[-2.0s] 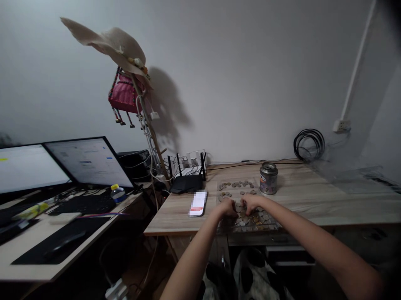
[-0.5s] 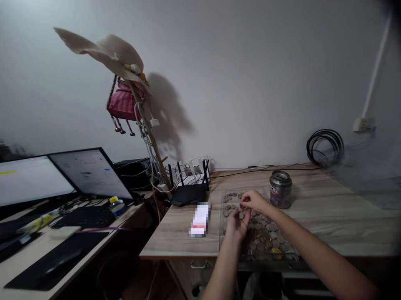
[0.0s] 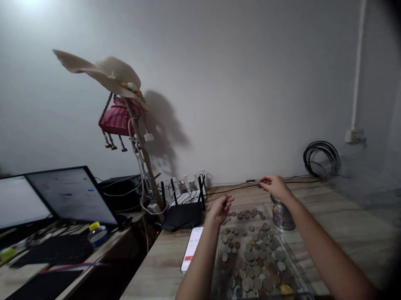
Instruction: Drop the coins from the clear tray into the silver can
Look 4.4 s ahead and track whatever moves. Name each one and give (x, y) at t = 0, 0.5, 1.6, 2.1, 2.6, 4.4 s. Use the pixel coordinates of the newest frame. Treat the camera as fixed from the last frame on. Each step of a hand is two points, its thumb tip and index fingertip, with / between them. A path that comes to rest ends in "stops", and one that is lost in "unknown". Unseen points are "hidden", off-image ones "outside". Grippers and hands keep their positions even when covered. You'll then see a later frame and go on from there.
handful of coins: (224, 208) (233, 217) (240, 220) (238, 223) (237, 221) (237, 219)
silver coin: hidden hidden (244, 215) (245, 212) (279, 189) hidden
left hand: (227, 196)/(229, 198) (237, 208)/(238, 216) (245, 213)/(243, 218) (244, 213)/(247, 217) (243, 217)/(244, 211) (233, 202)/(246, 206)
right hand: (260, 184)/(258, 185) (278, 187)/(277, 187) (280, 187)/(278, 185) (247, 211)/(246, 212) (281, 190)/(281, 191) (242, 219)/(240, 220)

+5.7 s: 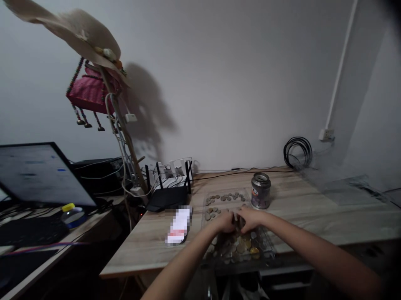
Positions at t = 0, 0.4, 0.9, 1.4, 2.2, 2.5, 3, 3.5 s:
handful of coins: hidden hidden hidden (238, 240) (222, 210) (220, 200) stops
left hand: (235, 229)/(237, 224) (233, 247)/(231, 238) (233, 257)/(241, 250) (233, 261)/(236, 259) (229, 200)/(226, 205) (228, 190)/(226, 197) (225, 189)/(225, 193) (224, 193)/(224, 194)
right hand: (242, 236)/(237, 220) (253, 253)/(241, 235) (255, 257)/(245, 246) (254, 258)/(252, 253) (221, 201)/(219, 201) (222, 193)/(220, 194) (222, 185)/(221, 188) (251, 172)/(260, 181)

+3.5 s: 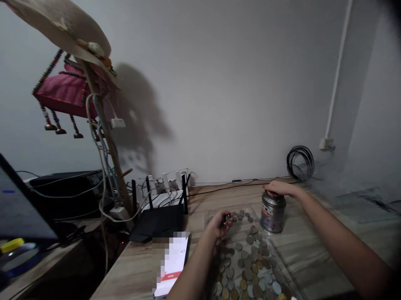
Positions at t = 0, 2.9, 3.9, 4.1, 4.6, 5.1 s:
small coin: hidden hidden (237, 211) (260, 190) (273, 193) hidden
left hand: (231, 214)/(231, 215) (236, 214)/(240, 211) (237, 211)/(241, 214) (235, 216)/(240, 217) stops
right hand: (262, 187)/(274, 198) (243, 203)/(236, 201) (239, 210)/(238, 214) (260, 191)/(259, 193) (275, 193)/(275, 194) (263, 203)/(264, 184)

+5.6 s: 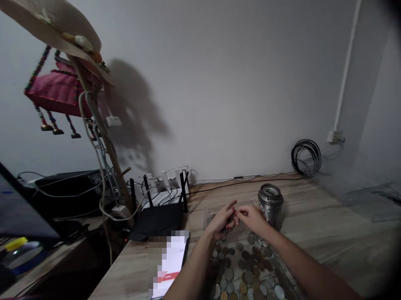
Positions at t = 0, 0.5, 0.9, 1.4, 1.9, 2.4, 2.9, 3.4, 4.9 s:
silver coin: hidden hidden hidden hidden hidden (236, 215) (271, 189) hidden hidden
right hand: (235, 212)/(234, 220) (273, 188)/(272, 189) (245, 208)/(241, 208) (234, 216)/(232, 218) (274, 190)/(273, 191) (238, 216)/(235, 216) (274, 187)/(273, 187) (254, 199)/(250, 197) (238, 218)/(237, 218)

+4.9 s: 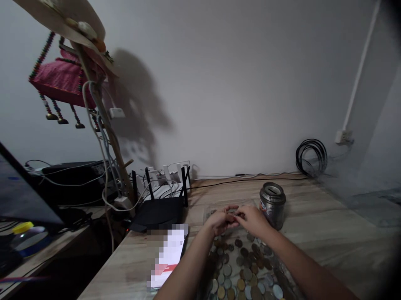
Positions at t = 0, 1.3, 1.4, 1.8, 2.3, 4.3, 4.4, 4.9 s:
left hand: (236, 222)/(238, 207) (227, 197)/(240, 201) (228, 198)/(242, 203) (230, 206)/(236, 206) (235, 223)/(233, 216) outside outside (241, 228)/(241, 235)
right hand: (238, 215)/(238, 215) (237, 209)/(240, 212) (242, 206)/(241, 209) (275, 188)/(274, 190) (238, 225)/(235, 213) outside outside (239, 225)/(236, 222)

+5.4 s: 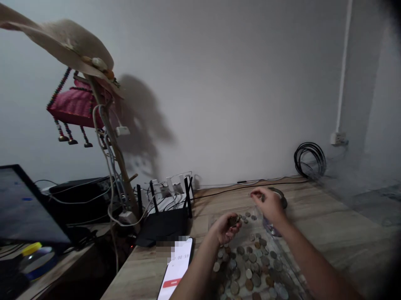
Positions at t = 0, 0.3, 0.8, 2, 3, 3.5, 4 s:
dark coin: hidden hidden hidden hidden hidden (245, 202) (273, 190)
left hand: (237, 215)/(238, 221) (241, 221)/(238, 223) (238, 217)/(237, 221) (241, 219)/(240, 210) (237, 224)/(239, 218) (238, 225)/(242, 220) (240, 226)/(241, 222)
right hand: (254, 195)/(252, 195) (276, 192)/(274, 192) (239, 218)/(236, 218) (242, 215)/(240, 219) (249, 206)/(246, 207) (250, 203)/(247, 203) (275, 191)/(274, 190)

